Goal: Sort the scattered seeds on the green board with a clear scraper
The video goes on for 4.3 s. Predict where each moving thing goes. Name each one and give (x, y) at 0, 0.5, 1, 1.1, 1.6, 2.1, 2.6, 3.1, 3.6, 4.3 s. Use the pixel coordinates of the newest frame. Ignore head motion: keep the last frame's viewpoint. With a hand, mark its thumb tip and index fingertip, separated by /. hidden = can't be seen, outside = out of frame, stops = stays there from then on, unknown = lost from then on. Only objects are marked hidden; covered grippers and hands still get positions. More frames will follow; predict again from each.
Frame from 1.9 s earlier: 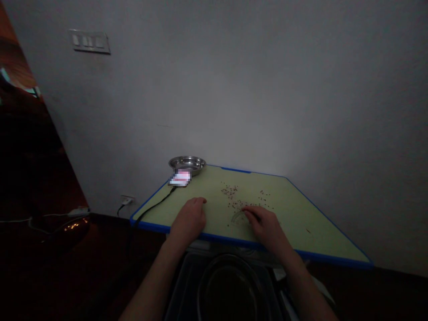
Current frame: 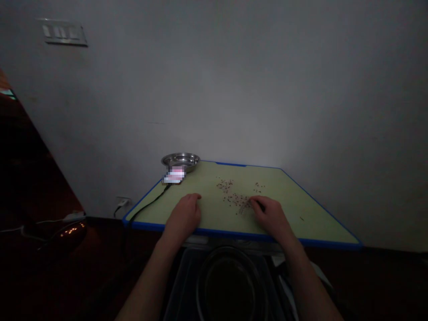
clear plastic scraper: (246, 208) (244, 207) (244, 221) (244, 224) (291, 205) (269, 217) (251, 222) (264, 212) (277, 205) (271, 208)
right hand: (252, 202)/(247, 202) (250, 202)/(243, 203) (248, 213)/(242, 214) (247, 215)/(241, 217) (297, 199)/(292, 200) (276, 211)/(271, 211) (258, 214)/(254, 216) (271, 204)/(266, 206) (283, 200)/(280, 202) (277, 202)/(272, 205)

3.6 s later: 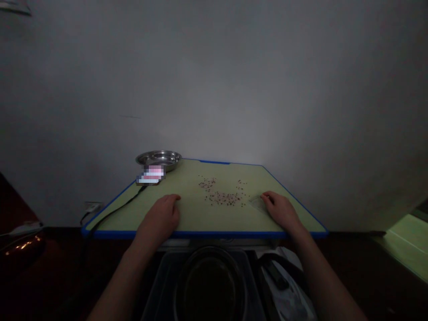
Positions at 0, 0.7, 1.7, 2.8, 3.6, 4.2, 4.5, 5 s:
clear plastic scraper: (258, 202) (251, 206) (239, 221) (246, 213) (242, 225) (265, 192) (261, 183) (250, 178)
right hand: (263, 197)/(260, 199) (257, 200)/(253, 202) (243, 212)/(241, 216) (251, 203)/(249, 208) (246, 215)/(244, 220) (269, 186)/(268, 190) (262, 179)/(263, 176) (250, 175)/(252, 172)

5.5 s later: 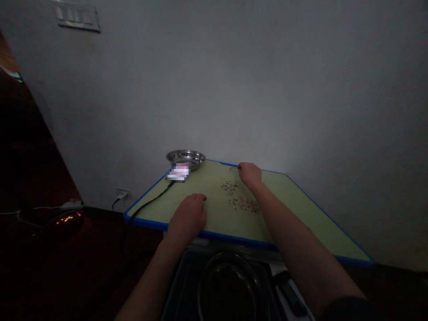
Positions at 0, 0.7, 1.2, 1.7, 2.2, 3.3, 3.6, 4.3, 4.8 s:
clear plastic scraper: (234, 171) (228, 186) (237, 175) (254, 176) (259, 180) (266, 184) (266, 184) (262, 191) (232, 181)
plastic storage box: (186, 284) (186, 284) (186, 284) (186, 289) (186, 293) (192, 293) (191, 290) stops
left hand: (201, 206)/(206, 200) (201, 208)/(206, 202) (201, 240)/(201, 248) unknown
right hand: (239, 172)/(240, 168) (233, 183)/(233, 179) (242, 174)/(240, 173) (261, 175)/(257, 173) (267, 181)/(264, 179) (275, 185)/(271, 183) (274, 185)/(270, 183) (268, 189)/(265, 189) (232, 179)/(233, 175)

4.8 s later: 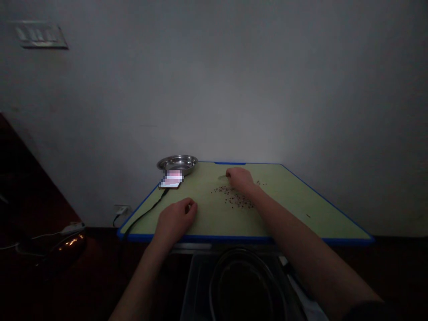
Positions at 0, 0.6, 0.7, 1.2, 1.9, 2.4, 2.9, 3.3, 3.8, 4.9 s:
clear plastic scraper: (225, 180) (240, 192) (244, 196) (230, 207) (220, 201) (221, 198) (216, 209) (221, 210) (225, 210) (224, 225)
small reddish seeds: (236, 198) (238, 205) (238, 204) (231, 208) (224, 202) (221, 197) (227, 193) (229, 194) stops
left hand: (194, 204)/(193, 210) (194, 205)/(193, 210) (194, 204)/(193, 209) (188, 201)/(190, 205) (189, 203)/(191, 205) (189, 203)/(191, 205) (189, 203)/(191, 205) (189, 204)/(191, 205) (189, 204)/(191, 206) (181, 201)/(182, 199)
right hand: (225, 178)/(226, 173) (246, 189)/(243, 190) (252, 191)/(249, 193) (238, 205)/(235, 207) (226, 196)/(226, 198) (226, 193)/(226, 195) (221, 201)/(220, 204) (229, 203)/(228, 208) (229, 203)/(228, 207) (235, 218)/(229, 222)

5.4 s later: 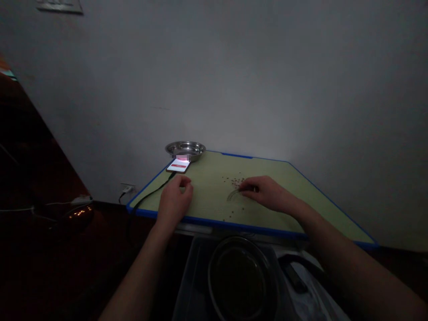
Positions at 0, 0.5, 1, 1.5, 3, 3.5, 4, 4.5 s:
clear plastic scraper: (234, 195) (230, 207) (237, 213) (282, 187) (258, 170) (243, 187) (256, 190) (249, 204)
small reddish seeds: (237, 184) (243, 182) (243, 182) (243, 182) (242, 180) (240, 186) (248, 191) (248, 189)
right hand: (244, 193)/(239, 194) (233, 201)/(227, 201) (243, 207)/(239, 211) (286, 185)/(284, 188) (258, 171)/(259, 167) (250, 183)/(246, 184) (263, 186)/(257, 185) (257, 201)/(252, 203)

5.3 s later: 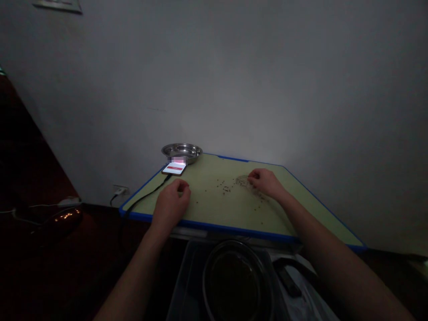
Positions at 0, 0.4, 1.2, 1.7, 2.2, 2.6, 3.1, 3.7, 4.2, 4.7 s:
clear plastic scraper: (244, 182) (225, 170) (204, 188) (223, 202) (233, 183) (226, 190) (210, 212) (250, 199) (262, 201) (251, 214)
small reddish seeds: (244, 186) (253, 187) (253, 187) (253, 187) (243, 194) (254, 186) stops
right hand: (246, 179)/(248, 178) (227, 170)/(228, 166) (215, 182)/(210, 183) (235, 199)/(231, 203) (245, 179)/(241, 180) (237, 188)/(233, 189) (225, 203)/(219, 205) (262, 198)/(256, 199) (269, 199)/(263, 197) (258, 209)/(251, 206)

